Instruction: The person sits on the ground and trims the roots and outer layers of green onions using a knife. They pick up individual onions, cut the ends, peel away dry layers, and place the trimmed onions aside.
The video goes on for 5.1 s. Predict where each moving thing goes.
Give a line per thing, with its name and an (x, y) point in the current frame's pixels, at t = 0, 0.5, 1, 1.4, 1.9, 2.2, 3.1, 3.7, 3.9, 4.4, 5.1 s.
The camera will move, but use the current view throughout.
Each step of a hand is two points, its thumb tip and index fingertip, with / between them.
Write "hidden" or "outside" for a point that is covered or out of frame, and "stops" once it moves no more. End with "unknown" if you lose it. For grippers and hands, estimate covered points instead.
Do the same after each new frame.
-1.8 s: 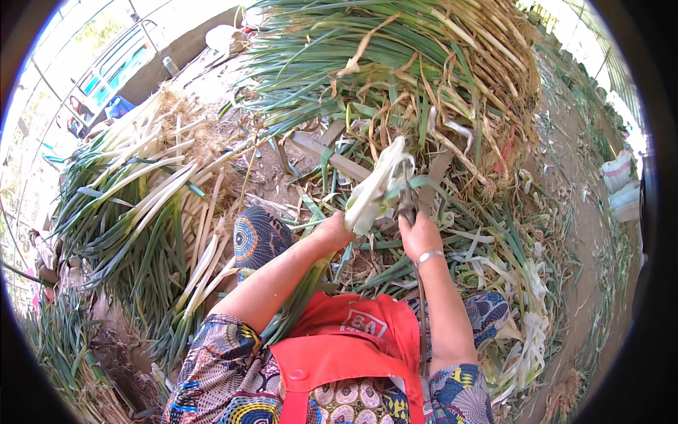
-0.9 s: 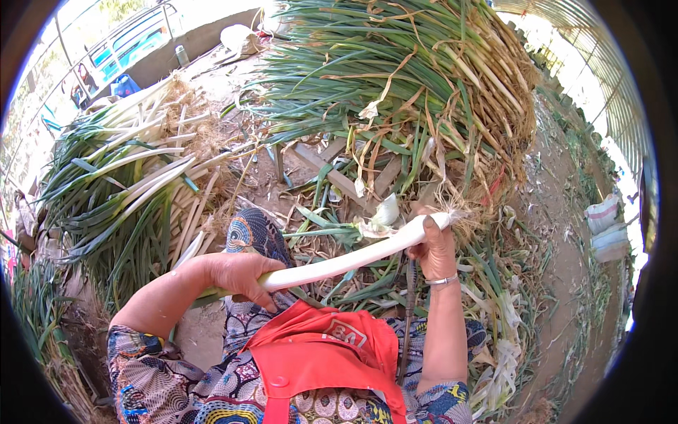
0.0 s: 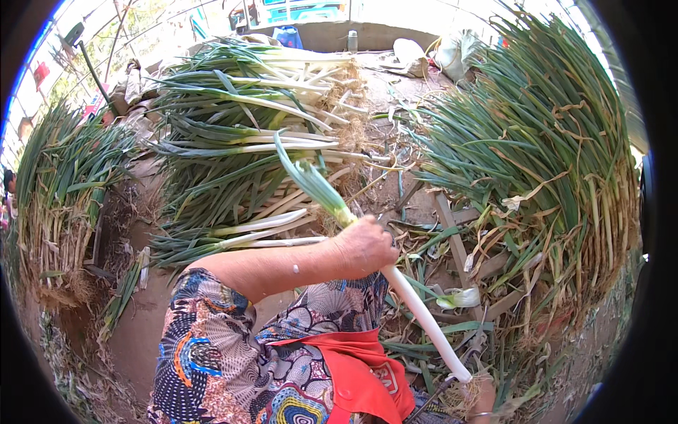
metal trimming tool with hose: (475, 344) (473, 348) (550, 353) (548, 350) (543, 360) (545, 368) (427, 372) (414, 379) (408, 378) (438, 358) (467, 327)
slender green onion: hidden hidden hidden (514, 272) (508, 270) (478, 281) (416, 319) (413, 317) (412, 315) (414, 313) (427, 306)
left hand: (381, 260)/(382, 257) (351, 47)/(353, 29) (492, 262)/(495, 259) (513, 259)/(528, 243) (503, 259)/(509, 257) (472, 273)/(472, 268) (406, 326)/(412, 314) (402, 315)/(405, 304) (400, 313)/(406, 302) (395, 312)/(411, 302) (407, 323)/(417, 310)
right hand: (484, 383)/(485, 384) (452, 365)/(446, 358) (515, 387)/(518, 359) (502, 388)/(504, 361) (500, 382)/(505, 359) (513, 385)/(516, 362) (403, 392)/(412, 391) (386, 404)/(399, 401) (386, 401)/(398, 400) (417, 375)/(427, 379) (449, 341)/(455, 350)

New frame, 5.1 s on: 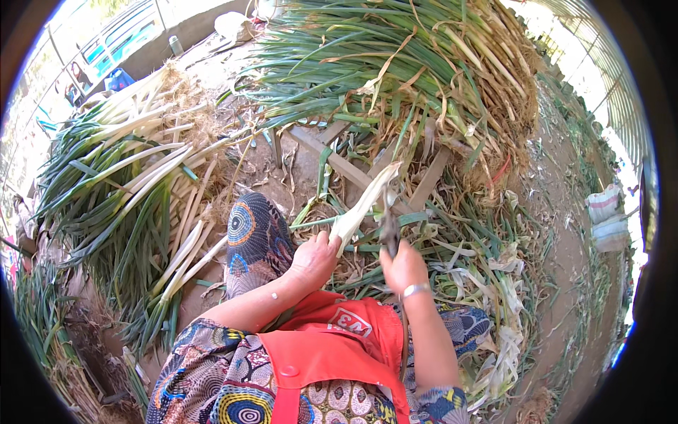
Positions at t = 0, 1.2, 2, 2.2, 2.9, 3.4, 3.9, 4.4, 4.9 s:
metal trimming tool with hose: (389, 228) hidden (433, 237) (433, 237) (460, 220) (495, 233) (491, 231) (491, 223) (498, 224)
slender green onion: (341, 233) (298, 247) (96, 77) hidden hidden hidden hidden hidden hidden
bunch of unpeeled green onions: hidden hidden hidden hidden (402, 77) (402, 77) (438, 84) (454, 93) (428, 121)
left hand: (335, 259)/(334, 243) (286, 265)/(293, 246) (74, 93)/(83, 61) (134, 91)/(131, 69) (348, 138)/(352, 119) (389, 89)/(400, 47) (384, 74)/(389, 65) (409, 94)/(409, 88) (353, 165)/(348, 141)
right hand: (385, 251)/(399, 253) (424, 239)/(424, 244) (541, 277)/(544, 272) (530, 297)/(529, 291) (451, 260)/(447, 254) (499, 259)/(482, 239) (491, 256)/(472, 239) (487, 241)/(476, 228) (491, 237)/(483, 237)

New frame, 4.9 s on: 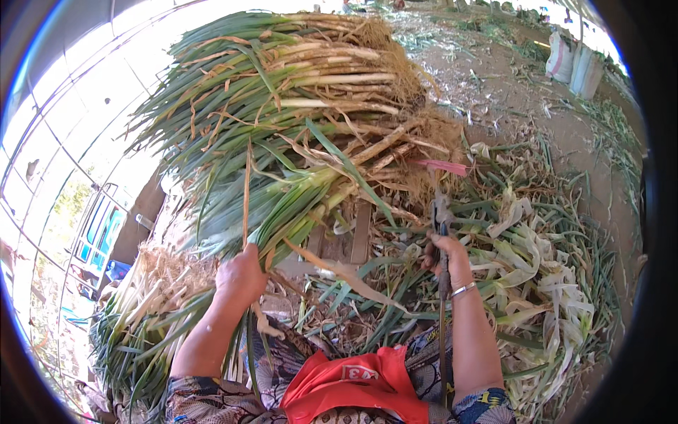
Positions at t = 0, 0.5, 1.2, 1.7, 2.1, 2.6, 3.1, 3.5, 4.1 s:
metal trimming tool with hose: (441, 215) (422, 230) (366, 329) (395, 276) (355, 327) (371, 268) (365, 291) (377, 312) (377, 312)
bunch of unpeeled green onions: (302, 196) (315, 319) (326, 354) (329, 365) stops
large green onion: hidden (321, 298) (329, 305) (322, 310) (314, 308) (315, 295) (304, 284) (296, 316) (243, 320)
left hand: (264, 276)/(250, 261) (286, 407)/(266, 394) (322, 326)/(315, 303) (318, 339)/(307, 306) (314, 342)/(305, 311) (319, 307)/(309, 289) (314, 291)/(307, 275) (301, 336)/(305, 314) (245, 329)/(246, 318)
right hand: (438, 236)/(433, 240) (421, 243)/(418, 250) (364, 355)/(383, 351) (385, 296)/(401, 297) (358, 347)/(377, 340) (366, 290)/(383, 289) (362, 307)/(381, 301) (346, 279)/(343, 255) (563, 170)/(570, 153)

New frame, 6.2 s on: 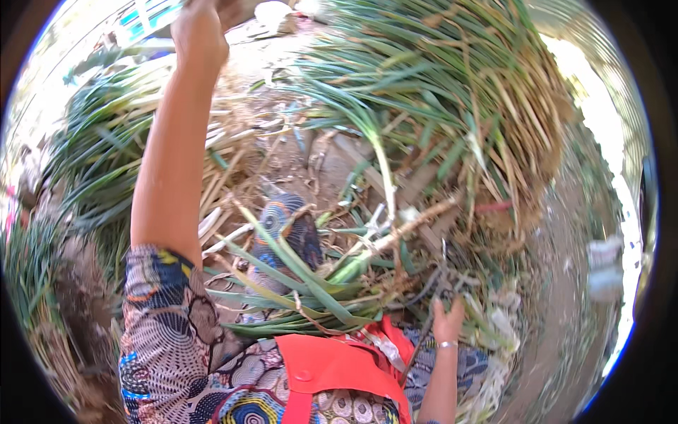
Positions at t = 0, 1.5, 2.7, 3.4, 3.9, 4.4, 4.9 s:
metal trimming tool with hose: (442, 284) (396, 288) (427, 269) (423, 271) (425, 267) (380, 297) (405, 267)
green onion with curved stalk: (377, 146) (377, 146) (377, 146) (354, 169) (300, 174) (351, 241) (352, 243)
left hand: outside (364, 266)/(358, 252) (373, 223)/(380, 213) (357, 182)/(360, 178) (306, 193)/(293, 193) (354, 209)/(362, 225) (352, 220)/(351, 215)
right hand: (438, 303)/(452, 298) (391, 309)/(402, 309) (419, 285)/(427, 285) (412, 283)/(421, 277) (415, 278)/(421, 273) (373, 331)/(386, 316) (393, 292)/(404, 293)

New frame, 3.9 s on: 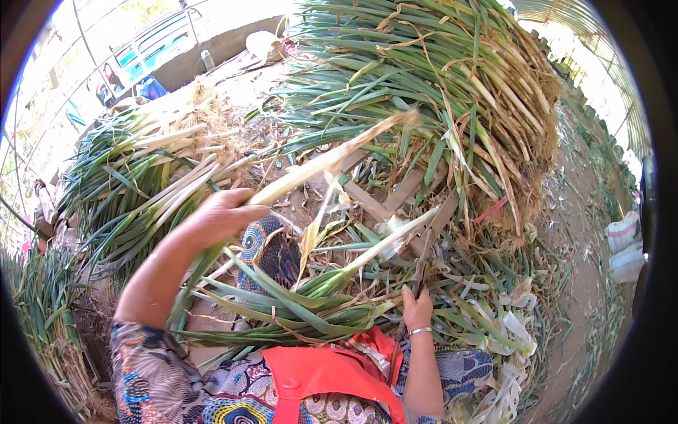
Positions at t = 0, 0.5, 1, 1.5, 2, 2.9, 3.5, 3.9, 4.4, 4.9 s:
metal trimming tool with hose: (418, 276) (356, 310) (376, 281) (367, 288) (392, 247) (398, 260) (414, 259) (395, 281) (394, 288) (410, 276)
green onion with long stalk: (350, 269) (350, 269) (350, 269) (350, 269) (350, 269) (350, 269) (366, 258) (351, 256) (336, 256) (319, 261)
green onion with curved stalk: (265, 197) (335, 257) (337, 258) (342, 250) (344, 250) (348, 239) (358, 249) (342, 248) (334, 249) (316, 253)
left hand: (270, 214)/(263, 214) (336, 225)/(346, 240) (334, 236)/(335, 232) (342, 252)/(341, 247) (339, 255)/(341, 246) (355, 255)/(348, 237) (374, 270)/(368, 255) (355, 271)/(350, 257) (342, 270)/(337, 257) (326, 277)/(324, 261)
right hand: (406, 289)/(414, 282) (356, 343)/(371, 328) (376, 303)/(390, 304) (373, 308)/(388, 307) (395, 264)/(407, 269) (401, 270)/(414, 276) (411, 268)/(422, 274) (398, 292)/(411, 296) (397, 304)/(409, 305) (412, 288)/(421, 291)

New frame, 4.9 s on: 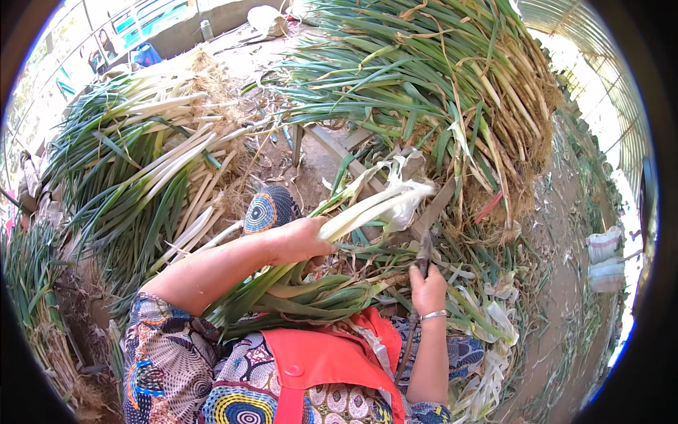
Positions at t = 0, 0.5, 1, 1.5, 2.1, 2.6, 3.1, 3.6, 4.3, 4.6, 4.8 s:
metal trimming tool with hose: (424, 252) (421, 262) (421, 262) (421, 262) (421, 262) (421, 262) (421, 262) (404, 268) (396, 247) (456, 256) (481, 277)
green onion with long stalk: (328, 235) (346, 229) (353, 294) (354, 261) (345, 276) (346, 305) (300, 257) (172, 162) hidden hidden hidden
green onion with curved stalk: (326, 227) (335, 217) (351, 275) (348, 245) (346, 258) (352, 294) (305, 243) (174, 151) hidden hidden hidden
green onion with brown skin: hidden hidden hidden hidden hidden hidden hidden (342, 291) (342, 291) (342, 291) (364, 289)
left hand: (335, 251)/(331, 236) (331, 260)/(332, 236) (300, 309)/(316, 295) (311, 284)/(313, 264) (309, 295)/(311, 273) (311, 314)/(326, 294) (280, 264)/(286, 244) (146, 176)/(149, 162) (261, 180)/(264, 170) (371, 282)/(369, 271) (368, 305)/(364, 290)
right hand: (413, 268)/(420, 272) (429, 232)/(463, 216) (526, 218)/(513, 226) (564, 343)/(570, 343) (486, 258)/(484, 267) (532, 260)/(517, 255) (538, 300)/(539, 302) (431, 283)/(424, 285) (428, 282)/(412, 269) (475, 308)/(464, 276) (484, 332)/(477, 297)

